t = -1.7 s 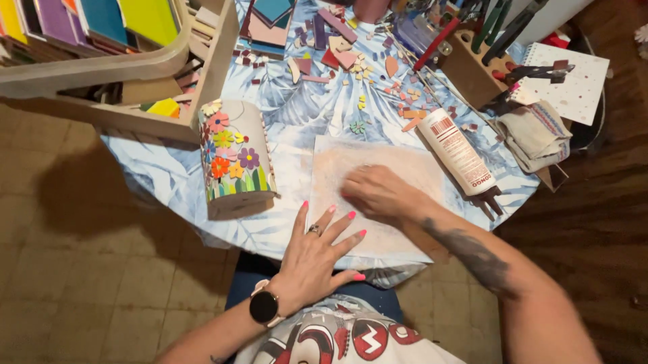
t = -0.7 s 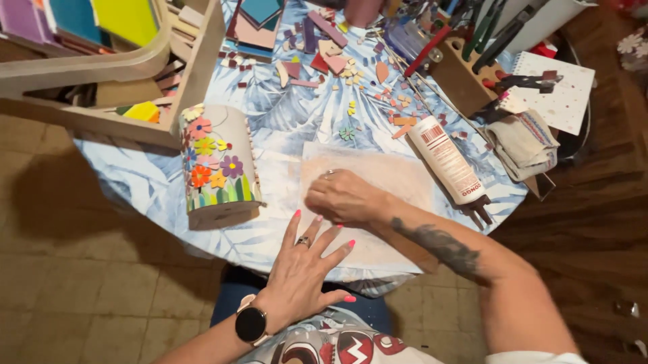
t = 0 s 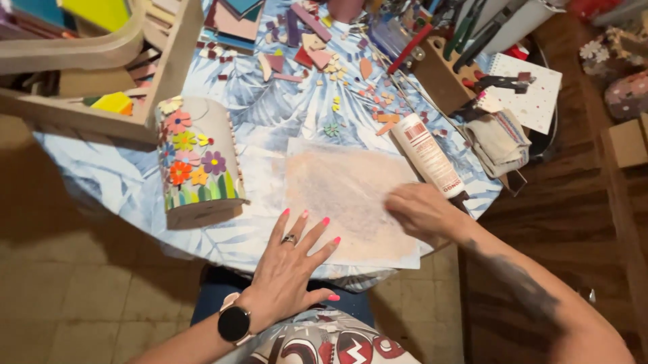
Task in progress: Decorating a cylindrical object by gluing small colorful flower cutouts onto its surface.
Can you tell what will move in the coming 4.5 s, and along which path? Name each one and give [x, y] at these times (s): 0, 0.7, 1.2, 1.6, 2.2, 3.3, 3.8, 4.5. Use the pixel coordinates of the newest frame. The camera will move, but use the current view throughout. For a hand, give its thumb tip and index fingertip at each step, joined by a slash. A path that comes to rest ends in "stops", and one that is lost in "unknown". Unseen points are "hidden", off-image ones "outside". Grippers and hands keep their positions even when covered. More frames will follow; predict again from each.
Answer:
left hand: [338, 299]/[337, 242] [351, 274]/[345, 228] [335, 260]/[342, 231] [327, 294]/[331, 257] [323, 309]/[328, 260] [331, 274]/[339, 256] [327, 275]/[335, 250] [337, 305]/[332, 262]
right hand: [388, 210]/[390, 209] [386, 221]/[394, 226] [345, 230]/[344, 249] [360, 251]/[375, 258] [370, 254]/[373, 255] [336, 255]/[330, 277] [338, 263]/[335, 283] [328, 237]/[339, 241]

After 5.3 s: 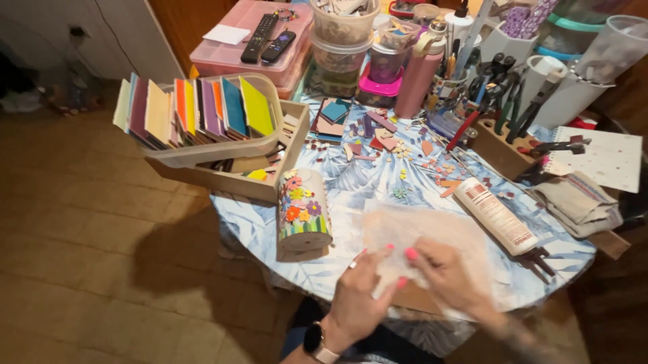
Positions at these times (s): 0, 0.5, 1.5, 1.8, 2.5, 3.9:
left hand: [402, 279]/[391, 251] [378, 264]/[379, 245] [396, 333]/[395, 291] [393, 336]/[393, 291] [398, 323]/[389, 285] [377, 288]/[381, 283]
right hand: [409, 255]/[410, 268] [382, 251]/[370, 263] [434, 298]/[447, 299] [395, 285]/[410, 291] [449, 276]/[458, 276] [383, 254]/[390, 263]

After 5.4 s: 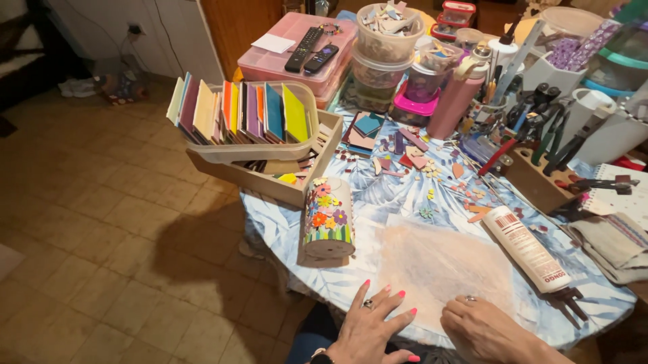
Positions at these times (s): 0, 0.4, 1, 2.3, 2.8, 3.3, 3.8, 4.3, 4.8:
white glue bottle: [526, 251] [526, 251] [526, 251] [526, 251] [526, 251] [533, 228] [579, 279] [581, 287] [588, 293]
small yellow petal piece: hidden hidden hidden hidden hidden hidden [432, 291] [431, 293] [417, 282]
left hand: [411, 358]/[414, 316] [414, 360]/[414, 314] [416, 300]/[416, 274] [435, 315]/[431, 319] [431, 312]/[430, 311] [423, 293]/[418, 286] [430, 295]/[428, 288] [430, 299]/[427, 294] [435, 302]/[430, 299]
right hand: [441, 327]/[454, 332] [388, 257]/[400, 261] [425, 283]/[432, 298] [438, 326]/[443, 318] [466, 297]/[470, 263] [522, 248]/[543, 237] [536, 305]/[583, 273] [525, 314]/[582, 289] [525, 317]/[608, 286]

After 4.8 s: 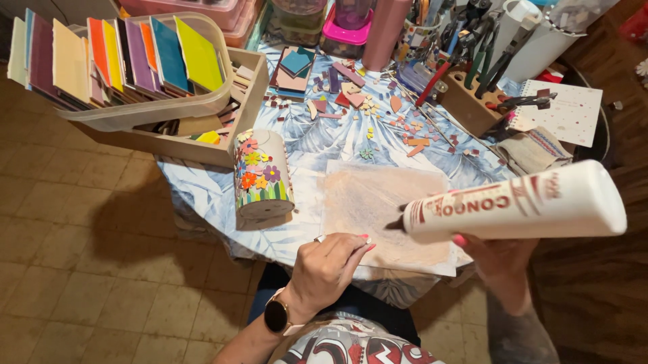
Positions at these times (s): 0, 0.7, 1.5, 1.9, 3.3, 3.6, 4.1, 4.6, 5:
white glue bottle: [511, 207] [461, 170] stops
small yellow petal piece: [353, 228] [338, 217] hidden hidden [263, 148] [261, 147] [260, 147] [263, 148] [266, 151]
left hand: [370, 245]/[365, 244] [324, 223]/[334, 220] [312, 220]/[324, 226] [282, 233]/[313, 215] [231, 165]/[248, 150] [235, 170]/[248, 151] [237, 169]/[247, 149] [240, 167]/[249, 148] [249, 171]/[251, 148]
right hand: [458, 239]/[527, 199] [356, 241]/[356, 226] [316, 224]/[318, 214] [311, 204]/[315, 186] [263, 152]/[268, 144] [262, 150]/[267, 144] [260, 150]/[266, 143] [267, 149]/[274, 146] [272, 154]/[273, 150]

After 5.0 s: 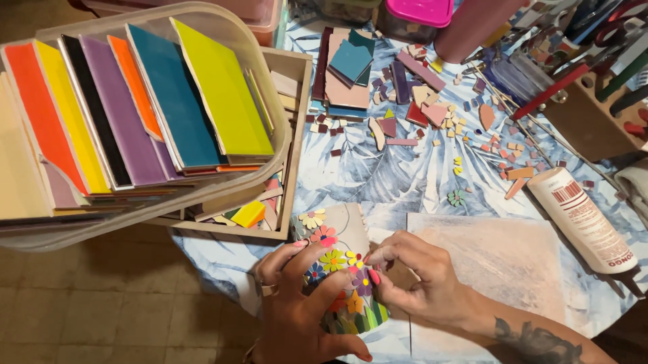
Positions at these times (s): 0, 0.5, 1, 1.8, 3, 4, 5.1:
left hand: [373, 360]/[347, 279] [373, 360]/[346, 277] [376, 360]/[348, 279] [376, 358]/[345, 278] outside/[332, 280] [372, 363]/[349, 279] outside/[340, 279]

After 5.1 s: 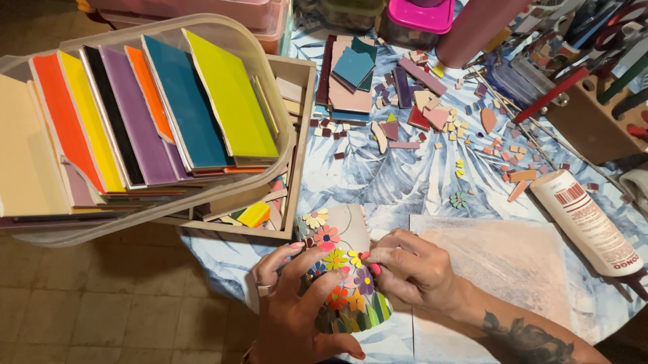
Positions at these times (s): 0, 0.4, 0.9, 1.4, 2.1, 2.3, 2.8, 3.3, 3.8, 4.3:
left hand: [366, 356]/[343, 275] [369, 353]/[344, 275] [376, 349]/[355, 272] [375, 349]/[354, 271] unknown
right hand: [381, 259]/[367, 257] [386, 260]/[370, 257] [384, 267]/[374, 259] [382, 267]/[372, 257] outside outside outside [508, 196]/[507, 190] [486, 195]/[484, 189] [495, 185]/[486, 189]

